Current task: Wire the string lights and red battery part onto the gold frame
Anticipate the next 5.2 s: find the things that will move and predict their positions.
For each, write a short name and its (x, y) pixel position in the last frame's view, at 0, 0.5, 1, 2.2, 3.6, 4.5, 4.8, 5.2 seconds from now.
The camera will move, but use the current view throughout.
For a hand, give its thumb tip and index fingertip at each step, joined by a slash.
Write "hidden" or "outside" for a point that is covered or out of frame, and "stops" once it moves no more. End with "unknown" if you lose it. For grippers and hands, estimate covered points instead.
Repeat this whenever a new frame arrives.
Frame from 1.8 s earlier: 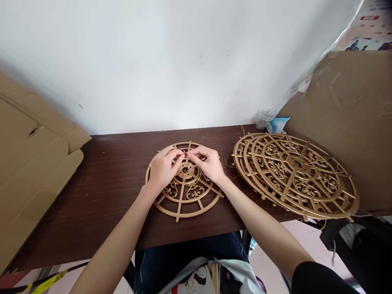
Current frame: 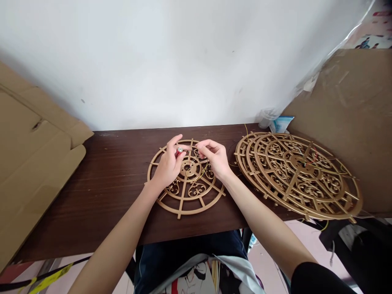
red battery: (178, 152) (185, 157) (183, 155) (187, 153) (183, 158) (170, 156) stops
thin string light wires: (194, 152) (192, 159) (193, 156) (192, 156) (192, 156) (178, 171) stops
left hand: (185, 153)/(183, 136) (191, 158)/(189, 137) (189, 156)/(187, 153) (192, 157)/(187, 150) (193, 158)/(189, 156) (165, 139)/(159, 146) (166, 140)/(162, 147) (165, 143)/(163, 146)
right hand: (197, 146)/(197, 149) (190, 154)/(191, 155) (196, 149)/(196, 149) (192, 152)/(192, 152) (192, 152)/(191, 151) (180, 170)/(181, 175) stops

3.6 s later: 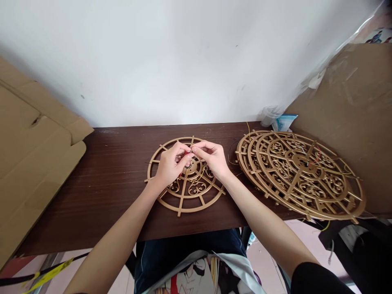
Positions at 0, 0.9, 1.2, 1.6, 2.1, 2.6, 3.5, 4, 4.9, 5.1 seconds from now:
red battery: (183, 155) (170, 153) (171, 154) (172, 155) (174, 156) (174, 157) (174, 157) (175, 159) (174, 147) (174, 151)
thin string light wires: (192, 154) (177, 169) (177, 169) (178, 168) (178, 170) (177, 170) (177, 171) (178, 172) (187, 146) (190, 148)
left hand: (193, 156)/(189, 153) (164, 136)/(159, 143) (165, 137)/(161, 144) (165, 140)/(163, 143) (169, 140)/(165, 144) (171, 138)/(166, 144) (173, 138)/(168, 144) (173, 138)/(168, 144) (182, 147)/(177, 145) (184, 150)/(181, 148)
right hand: (192, 149)/(191, 149) (180, 167)/(181, 172) (179, 167)/(182, 171) (179, 166)/(181, 170) (180, 168)/(184, 174) (180, 169)/(185, 175) (178, 170)/(184, 177) (178, 171)/(184, 178) (196, 142)/(192, 154) (194, 144)/(189, 156)

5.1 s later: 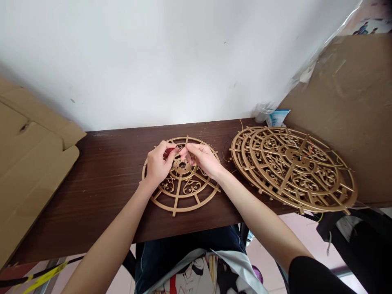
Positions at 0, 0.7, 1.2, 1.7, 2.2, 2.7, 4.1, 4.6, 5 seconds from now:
red battery: (168, 152) (177, 163) (167, 150) (161, 169) stops
thin string light wires: (183, 148) (196, 147) (185, 135) (173, 147) (173, 149) (176, 151) (175, 150) (179, 150) (182, 149)
left hand: (177, 151)/(175, 148) (191, 160)/(195, 162) (179, 147)/(182, 148) (175, 145)/(176, 145) (172, 144)/(172, 145) (172, 145)/(173, 145) (171, 145)/(172, 145) (172, 147)/(172, 143) (180, 148)/(180, 147)
right hand: (186, 144)/(181, 156) (209, 127)/(209, 127) (213, 134)/(216, 123) (213, 135)/(215, 127) (199, 152)/(190, 153) (189, 153)/(187, 158) (182, 158)/(184, 158) (181, 155)/(184, 154) (183, 149)/(186, 151)

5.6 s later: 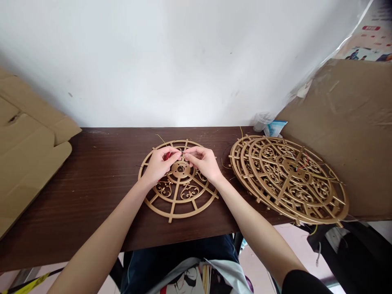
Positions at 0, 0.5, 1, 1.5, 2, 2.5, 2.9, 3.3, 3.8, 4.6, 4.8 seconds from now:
red battery: (168, 155) (169, 155) (170, 166) (173, 171) (173, 172) (172, 171) (172, 172) (171, 172) (171, 172) (169, 166) (168, 164)
thin string light wires: (183, 154) (184, 154) (182, 152) (184, 154) (185, 155) (185, 154) (184, 154) (184, 154) (184, 154) (179, 154) (172, 166)
left hand: (183, 154)/(182, 156) (185, 155)/(184, 156) (178, 151)/(174, 143) (187, 157)/(184, 149) (187, 158)/(185, 150) (186, 157)/(184, 151) (186, 157)/(184, 151) (186, 158)/(184, 150) (186, 158)/(184, 151) (176, 149)/(174, 146) (172, 148)/(171, 145)
right hand: (183, 156)/(184, 154) (184, 152)/(185, 156) (186, 151)/(186, 154) (187, 150)/(187, 154) (186, 151)/(186, 155) (186, 152)/(187, 156) (185, 152)/(186, 156) (185, 151)/(187, 156) (185, 152)/(187, 156) (183, 155)/(184, 156) (173, 172)/(176, 173)

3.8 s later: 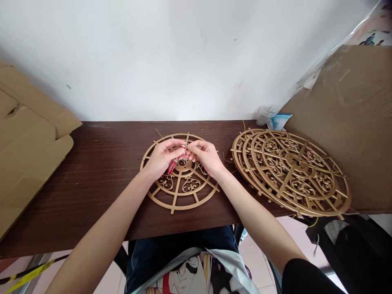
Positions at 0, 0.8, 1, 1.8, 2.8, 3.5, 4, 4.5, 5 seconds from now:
red battery: (172, 166) (170, 160) (169, 158) (169, 157) (170, 158) (171, 156) (172, 157) (171, 160) (167, 162)
thin string light wires: (186, 148) (180, 148) (174, 160) (172, 168) (172, 169) (175, 167) (175, 168) (176, 162) (182, 148)
left hand: (188, 152)/(186, 145) (177, 143)/(175, 139) (173, 142)/(172, 139) (173, 140)/(171, 139) (172, 142)/(173, 142) (171, 143)/(172, 143) (170, 142)/(171, 142) (176, 142)/(173, 140) (180, 144)/(177, 141)
right hand: (187, 145)/(188, 150) (184, 149)/(185, 150) (175, 165)/(177, 166) (172, 172)/(176, 174) (172, 170)/(179, 176) (177, 167)/(181, 173) (177, 168)/(182, 173) (178, 163)/(182, 172) (187, 145)/(183, 151)

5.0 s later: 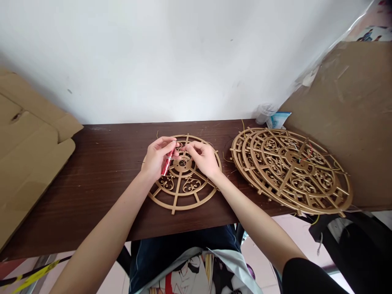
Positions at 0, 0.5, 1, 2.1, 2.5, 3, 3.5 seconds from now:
red battery: (167, 163) (169, 150) (177, 157) (171, 152) (169, 151) (169, 151) hidden
left hand: (179, 145)/(177, 141) (180, 147)/(183, 144) (187, 156)/(184, 162) (180, 150)/(181, 152) (179, 148)/(180, 151) (177, 149)/(178, 151) (175, 150)/(176, 152)
right hand: (186, 146)/(182, 152) (188, 142)/(186, 149) (189, 143)/(187, 149) (188, 155)/(182, 155) (182, 160)/(180, 160) (194, 154)/(187, 159) (188, 161)/(180, 167)

